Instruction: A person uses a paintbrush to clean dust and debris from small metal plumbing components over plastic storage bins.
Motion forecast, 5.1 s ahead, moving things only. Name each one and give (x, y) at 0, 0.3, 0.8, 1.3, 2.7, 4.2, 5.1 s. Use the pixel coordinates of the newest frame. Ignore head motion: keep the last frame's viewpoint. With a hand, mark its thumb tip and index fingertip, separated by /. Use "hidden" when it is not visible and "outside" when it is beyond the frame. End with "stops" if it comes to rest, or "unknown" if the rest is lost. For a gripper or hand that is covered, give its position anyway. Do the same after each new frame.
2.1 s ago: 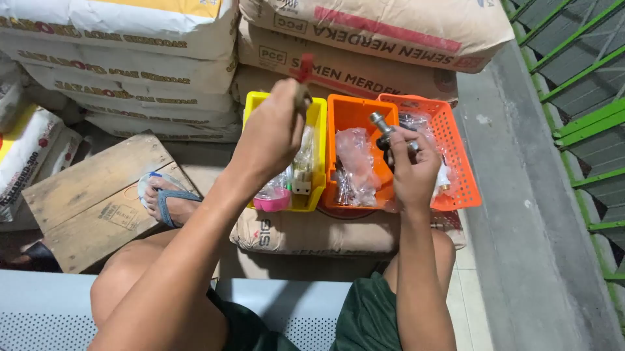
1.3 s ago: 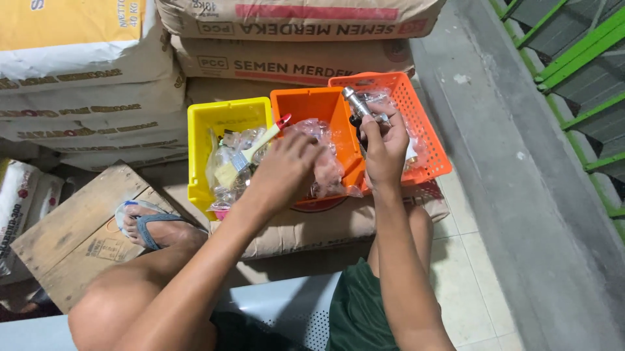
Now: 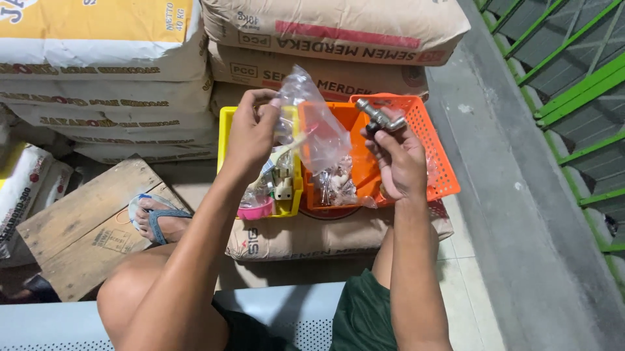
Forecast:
metal faucet with black lever: (379, 119) (361, 138) (333, 113) (326, 114) (333, 154) (364, 166) (355, 147)
clear plastic bag: (314, 119) (317, 134) (323, 153) (317, 152) (316, 145) (332, 153) (303, 137)
left hand: (276, 103)/(276, 96) (300, 121)/(299, 108) (319, 135)/(312, 132) (305, 127)/(302, 132) (301, 109)/(305, 117) (332, 172)/(332, 125) (324, 153)/(334, 126)
right hand: (377, 133)/(381, 116) (361, 154)/(371, 134) (344, 124)/(349, 109) (335, 130)/(339, 119) (321, 163)/(325, 160) (361, 165)/(355, 164) (361, 147)/(358, 135)

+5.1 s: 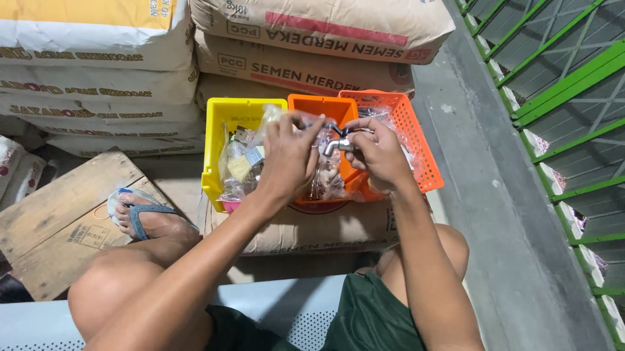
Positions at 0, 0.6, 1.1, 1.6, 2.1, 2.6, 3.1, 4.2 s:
metal faucet with black lever: (345, 140) (332, 138) (329, 132) (329, 144) (331, 148) (331, 150) (324, 146) (326, 157)
clear plastic bag: (293, 129) (292, 124) (316, 137) (322, 151) (325, 143) (322, 149) (317, 143) (324, 167)
left hand: (314, 145)/(323, 119) (327, 145)/(330, 140) (322, 127)/(325, 123) (319, 126)/(324, 121) (311, 123)/(318, 125) (332, 128)/(331, 120) (318, 127)/(326, 139) (326, 134)/(332, 139)
right hand: (350, 140)/(347, 128) (330, 134)/(325, 121) (323, 138)/(319, 125) (342, 128)/(338, 123) (343, 127)/(347, 109) (344, 123)/(341, 110) (324, 146)/(334, 142) (336, 132)/(330, 128)

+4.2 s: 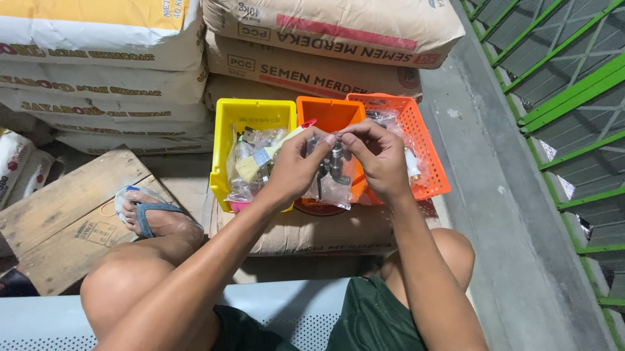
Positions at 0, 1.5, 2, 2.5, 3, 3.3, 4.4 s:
metal faucet with black lever: (334, 161) (329, 156) (327, 154) (330, 154) (329, 151) stops
left hand: (334, 139)/(340, 143) (321, 137)/(325, 134) (318, 134)/(319, 125) (323, 140)/(324, 138) (316, 132)/(318, 128) (322, 139)/(327, 132) (315, 135)/(316, 129)
right hand: (344, 136)/(339, 133) (329, 156)/(323, 129) (325, 156)/(318, 131) (327, 156)/(321, 133) (320, 152)/(321, 124) (330, 149)/(330, 119) (324, 152)/(324, 126)

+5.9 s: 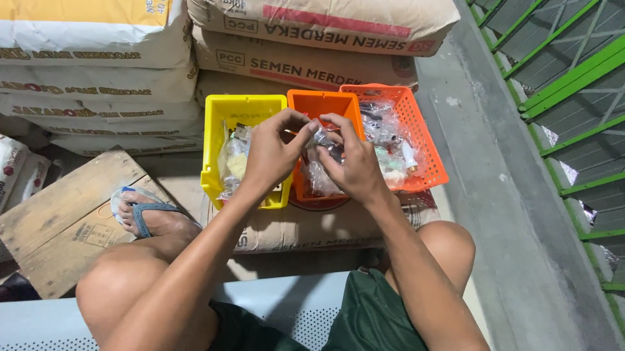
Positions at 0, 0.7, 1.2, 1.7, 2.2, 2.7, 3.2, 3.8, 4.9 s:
metal faucet with black lever: (327, 144) (328, 144) (327, 150) (324, 148) (322, 144) (340, 130) (421, 120) (390, 139) (378, 139)
clear plastic bag: (322, 161) (322, 162) (321, 165) (317, 164) (315, 163) (329, 144) (407, 123) (384, 142) (377, 141)
left hand: (315, 127)/(315, 124) (314, 136)/(318, 133) (313, 137)/(315, 134) (311, 135)/(314, 129) (312, 130)/(313, 112) (294, 112)/(289, 89) (298, 121)/(290, 93) (274, 127)/(271, 102) (295, 140)/(297, 121)
right hand: (318, 148)/(319, 116) (322, 148)/(323, 112) (319, 153)/(318, 115) (317, 148)/(316, 114) (320, 142)/(318, 120) (356, 123)/(363, 116) (439, 113)/(448, 103) (392, 134)/(398, 126) (319, 184)/(324, 169)

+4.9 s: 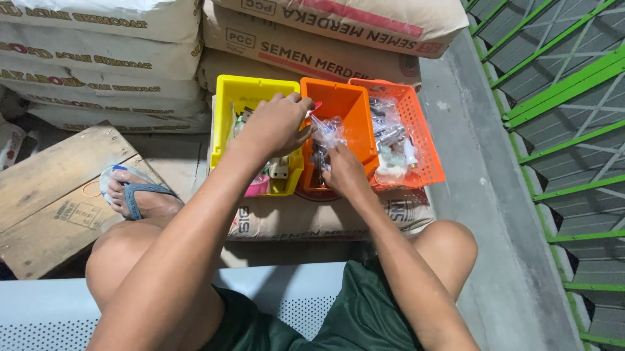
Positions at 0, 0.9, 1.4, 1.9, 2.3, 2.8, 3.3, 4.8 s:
metal faucet with black lever: (325, 141) (321, 141) (356, 128) (348, 120) (346, 127) (336, 119) (332, 121) (333, 123)
clear plastic bag: (327, 135) (326, 134) (347, 120) (345, 109) (343, 127) (348, 120) (336, 118) (338, 122)
left hand: (308, 129)/(311, 110) (305, 129)/(309, 110) (311, 122)/(313, 105) (324, 112)/(329, 115) (340, 115)/(329, 114) (318, 112)/(320, 114) (315, 110)/(313, 115) (321, 114)/(319, 116)
right hand: (322, 175)/(328, 160) (321, 152)/(323, 132) (358, 129)/(355, 127) (383, 123)/(371, 114) (383, 115)/(373, 113) (396, 107)/(399, 100) (359, 124)/(365, 110) (366, 120)/(369, 116)

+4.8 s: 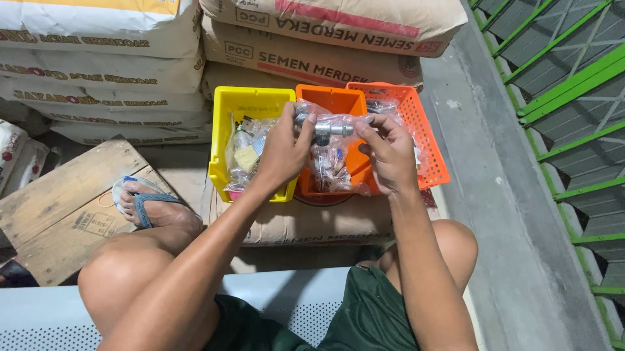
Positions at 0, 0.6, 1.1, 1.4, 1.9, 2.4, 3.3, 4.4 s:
metal faucet with black lever: (325, 129) (319, 115) (346, 130) (343, 140) (335, 141) (345, 127) (442, 94) (329, 150)
clear plastic bag: (330, 127) (328, 111) (345, 125) (350, 130) (345, 127) (336, 110) (336, 148) (332, 136)
left hand: (312, 120)/(312, 122) (298, 106)/(301, 114) (324, 131)/(315, 110) (334, 133)/(340, 128) (327, 126)/(333, 125) (292, 99)/(298, 110) (325, 158)/(318, 145) (310, 113)/(311, 122)
right hand: (357, 124)/(360, 119) (357, 122)/(369, 105) (361, 129)/(360, 125) (357, 122)/(387, 108) (346, 131)/(346, 126) (371, 114)/(372, 112) (475, 105)/(464, 111) (340, 138)/(326, 145)

